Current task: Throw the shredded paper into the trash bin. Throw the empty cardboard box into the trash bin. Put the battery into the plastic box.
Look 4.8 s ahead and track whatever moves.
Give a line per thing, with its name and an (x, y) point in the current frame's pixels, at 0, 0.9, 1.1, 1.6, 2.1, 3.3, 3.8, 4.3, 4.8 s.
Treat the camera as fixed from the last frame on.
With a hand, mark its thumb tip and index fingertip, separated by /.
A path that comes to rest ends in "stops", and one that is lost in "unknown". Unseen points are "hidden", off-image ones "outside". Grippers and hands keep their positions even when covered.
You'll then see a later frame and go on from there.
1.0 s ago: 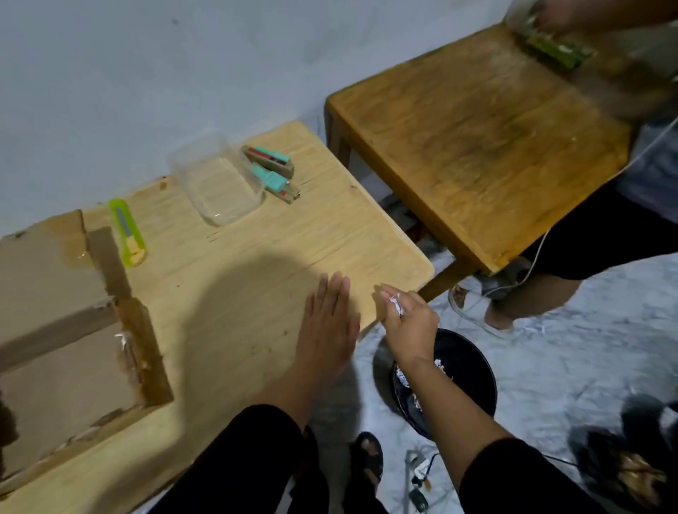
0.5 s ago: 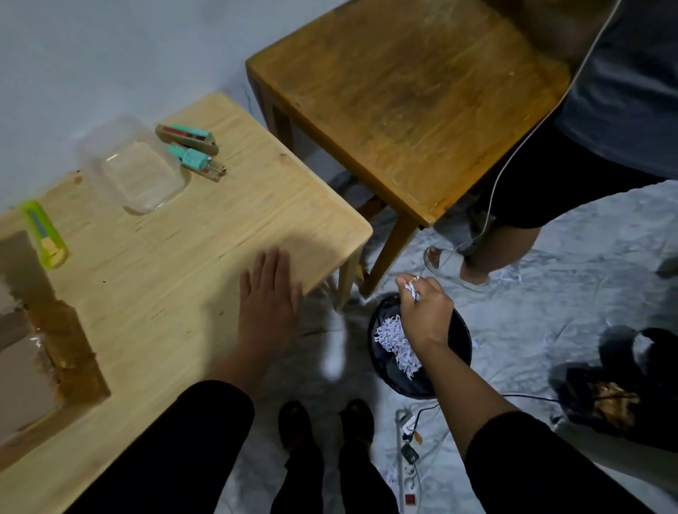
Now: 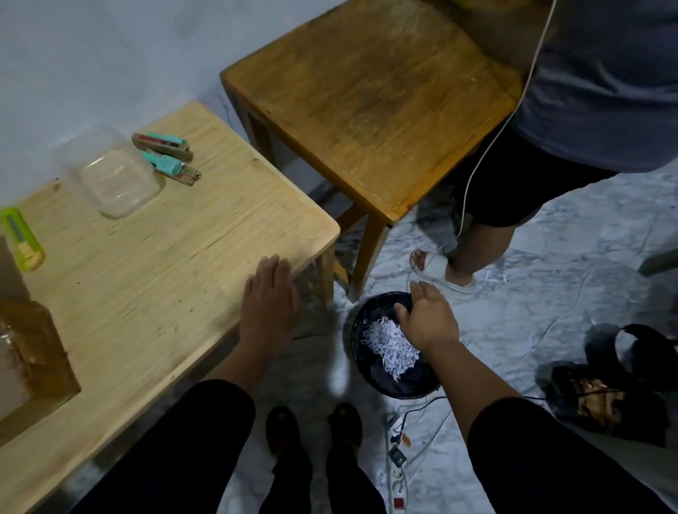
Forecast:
open brown cardboard box: (25, 360) (25, 360) (25, 360) (6, 332) outside (462, 298) (411, 357) (411, 357) hidden
left hand: (293, 291)/(283, 266) outside outside outside outside (447, 361)/(434, 296) (464, 302)/(454, 271) (439, 155)/(416, 122) (148, 56)/(114, 22)
right hand: (398, 298)/(416, 276) (79, 217)/(87, 150) outside outside/(14, 334) outside (468, 387)/(521, 338) (510, 322)/(539, 292) (495, 152)/(536, 101) (226, 41)/outside

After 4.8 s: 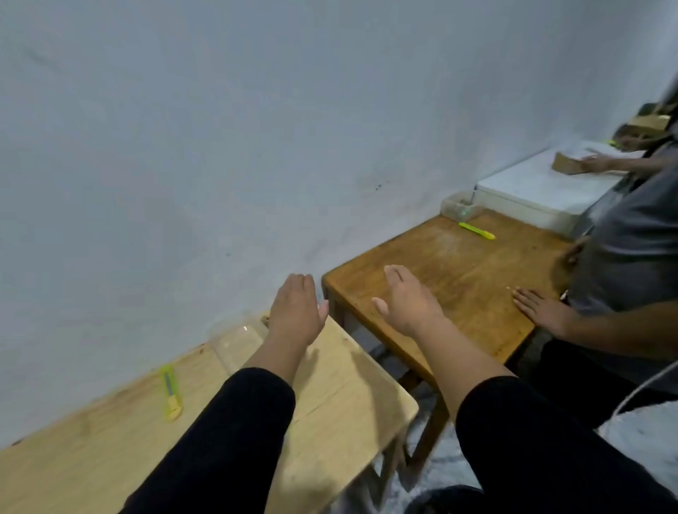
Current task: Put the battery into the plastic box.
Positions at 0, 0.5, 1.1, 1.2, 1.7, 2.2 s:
teal and brown battery bunch: (285, 333) (285, 333) (279, 328) (278, 327) (285, 316) (238, 338)
left hand: (325, 296)/(309, 278) (239, 351)/(208, 343) (250, 355)/(214, 345) stops
right hand: (373, 294)/(388, 260) (287, 341)/(296, 307) (280, 338)/(281, 308) (281, 334)/(282, 307) (285, 325)/(291, 297) (235, 346)/(242, 316)

